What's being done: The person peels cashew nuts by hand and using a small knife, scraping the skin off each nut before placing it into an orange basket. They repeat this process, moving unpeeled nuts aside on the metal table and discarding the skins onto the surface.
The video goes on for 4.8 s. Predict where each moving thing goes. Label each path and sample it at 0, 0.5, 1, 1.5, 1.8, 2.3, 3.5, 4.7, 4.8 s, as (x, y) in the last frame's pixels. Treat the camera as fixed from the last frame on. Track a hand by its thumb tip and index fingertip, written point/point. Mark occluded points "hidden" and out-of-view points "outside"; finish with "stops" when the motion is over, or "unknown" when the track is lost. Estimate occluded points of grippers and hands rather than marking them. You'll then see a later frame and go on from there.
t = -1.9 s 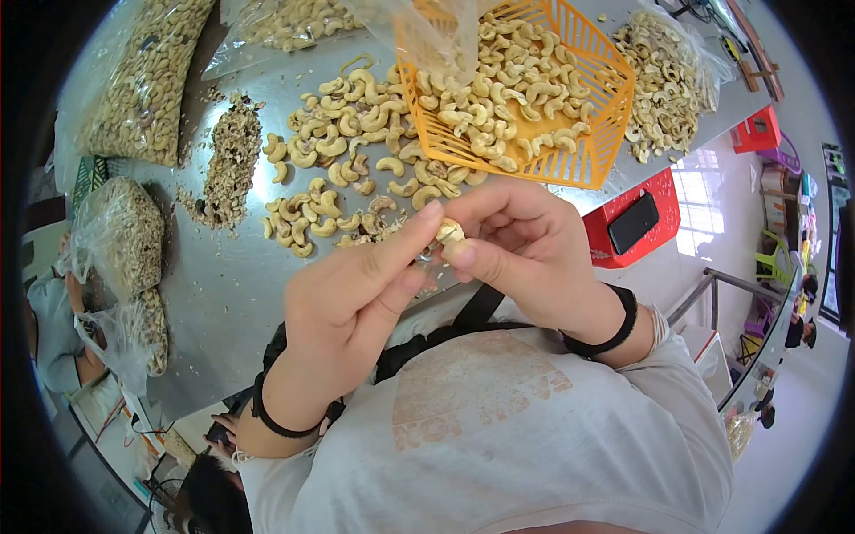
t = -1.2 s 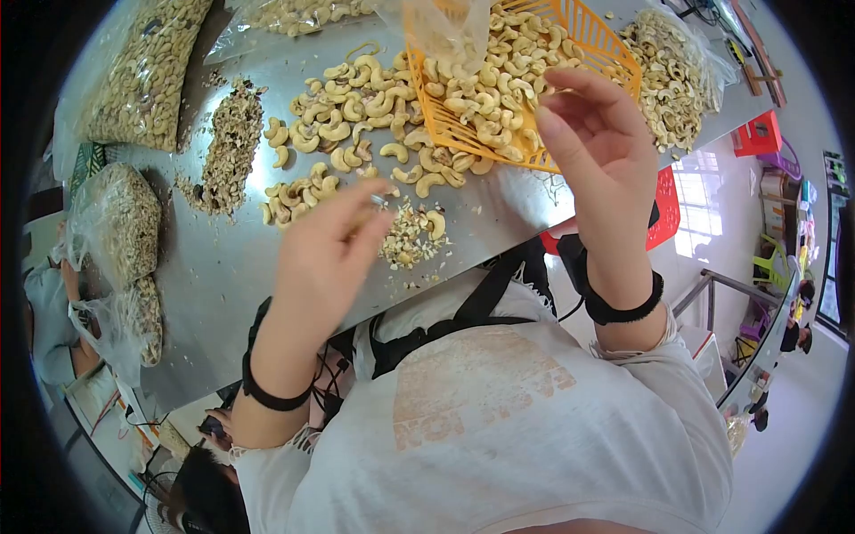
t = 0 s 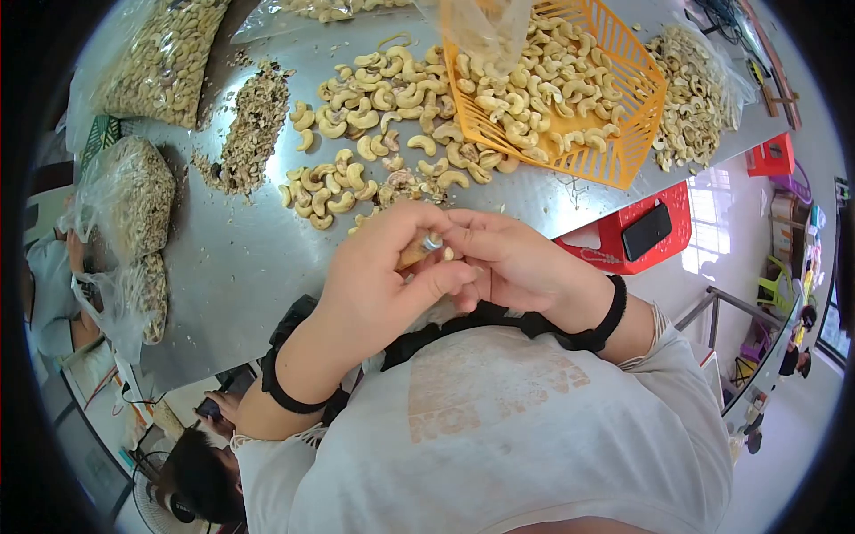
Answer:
small wooden-handled knife: (419, 248) (349, 220) (350, 223) (351, 226) (363, 233) (361, 238) (411, 246) stops
split cashew half: (448, 252) (476, 241) (468, 240) (460, 238) (455, 238) (461, 246) (482, 245) stops
blemished cashew piece: hidden (369, 223) (384, 231) (402, 240) (413, 246) (418, 244) (432, 233) stops
left hand: (454, 261)/(437, 233) (362, 235)/(350, 213) (376, 252)/(377, 220) (366, 224)/(366, 201) (402, 245)/(394, 229) (413, 247)/(398, 244) (409, 268)/(415, 214) (414, 259)/(425, 209) (415, 259)/(425, 207)
right hand: (451, 216)/(426, 240) (474, 202)/(462, 240) (457, 224)/(449, 243) (451, 227)/(446, 242) (427, 254)/(429, 241) (422, 274)/(431, 249) (441, 253)/(440, 235) (447, 247)/(439, 231) (447, 245)/(438, 230)

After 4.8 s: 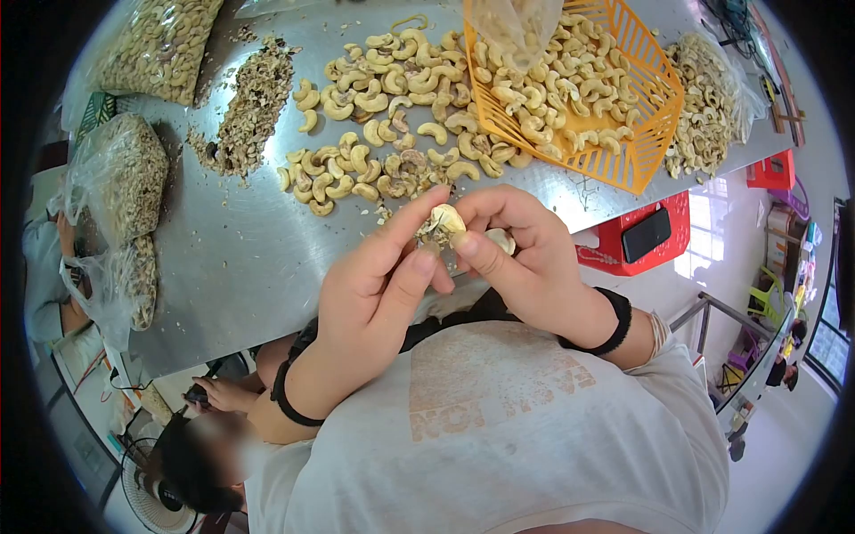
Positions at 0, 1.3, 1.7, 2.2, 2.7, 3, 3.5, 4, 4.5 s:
left hand: (428, 256)/(440, 200) (426, 250)/(436, 185) (438, 261)/(437, 184) (428, 250)/(434, 183) (431, 263)/(438, 193) (426, 256)/(434, 190) (433, 269)/(440, 193) (435, 257)/(439, 193) (416, 243)/(439, 193)

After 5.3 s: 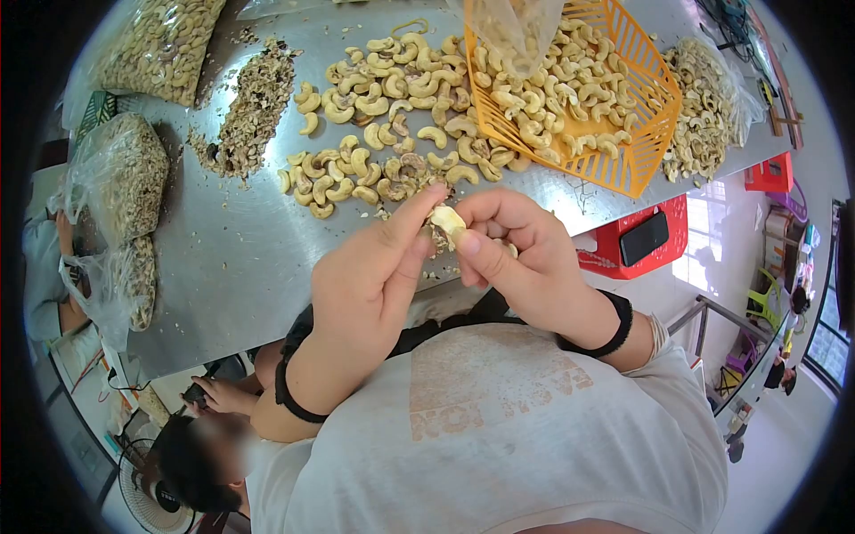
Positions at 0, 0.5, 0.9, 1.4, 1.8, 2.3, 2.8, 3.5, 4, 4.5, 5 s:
small wooden-handled knife: (433, 236) (384, 234) (378, 246) (430, 251) (442, 256) (447, 259) (442, 259) (444, 259) (393, 190) (359, 145) (369, 227)
split cashew half: (506, 248) (493, 256) (507, 244) (516, 233) (515, 235) (512, 237) (510, 239) (514, 240) hidden hidden hidden
blemished cashew piece: (448, 223) (438, 243) (445, 239) (457, 226) (456, 228) (463, 229) (461, 233) (465, 237) hidden hidden hidden
left hand: (423, 244)/(437, 187) (415, 236)/(424, 217) (433, 262)/(419, 229) (428, 258)/(440, 213) (440, 273)/(446, 217) (442, 277)/(450, 214) (438, 277)/(453, 216) (435, 279)/(455, 215) (370, 224)/(389, 177) (362, 169)/(350, 144) (406, 227)/(401, 201)
right hand: (466, 239)/(453, 230) (448, 262)/(440, 239) (462, 244)/(451, 224) (472, 225)/(457, 219) (476, 218)/(448, 231) (484, 214)/(467, 235) (478, 222)/(456, 230) (476, 229)/(452, 232) (603, 123)/(580, 109) (509, 185)/(499, 177) (454, 221)/(440, 225)

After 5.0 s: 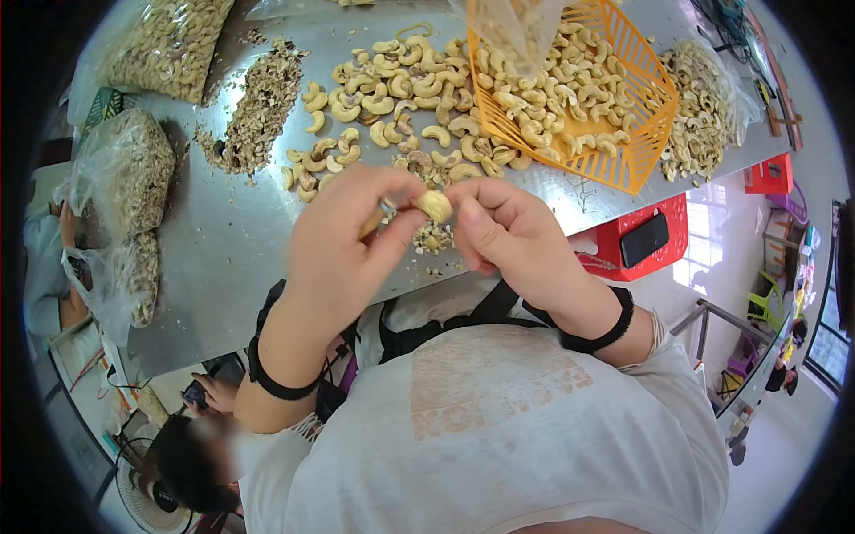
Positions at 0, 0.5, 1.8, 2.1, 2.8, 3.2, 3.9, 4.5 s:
small wooden-handled knife: (375, 218) (385, 231) (314, 166) (331, 174) (390, 202) (422, 207) (394, 223) (388, 221)
split cashew half: hidden (511, 233) hidden hidden (513, 230) (528, 223) (530, 224) (521, 238)
whole cashew nut: (433, 206) (449, 217) (600, 122) hidden hidden hidden hidden hidden
whole cashew nut: hidden hidden hidden hidden (454, 215) (465, 215) (474, 210) (468, 215)
left hand: (412, 219)/(408, 192) (414, 240)/(423, 184) (348, 162)/(342, 141) (381, 144)/(371, 114) (435, 218)/(422, 195) (423, 213)/(443, 189) (451, 240)/(437, 220) (452, 246)/(431, 218)
right hand: (459, 210)/(445, 216) (460, 237)/(453, 220) (608, 130)/(601, 107) (533, 171)/(529, 157) (461, 228)/(456, 203) (488, 207)/(467, 205) (484, 219)/(474, 193) (470, 244)/(443, 204)

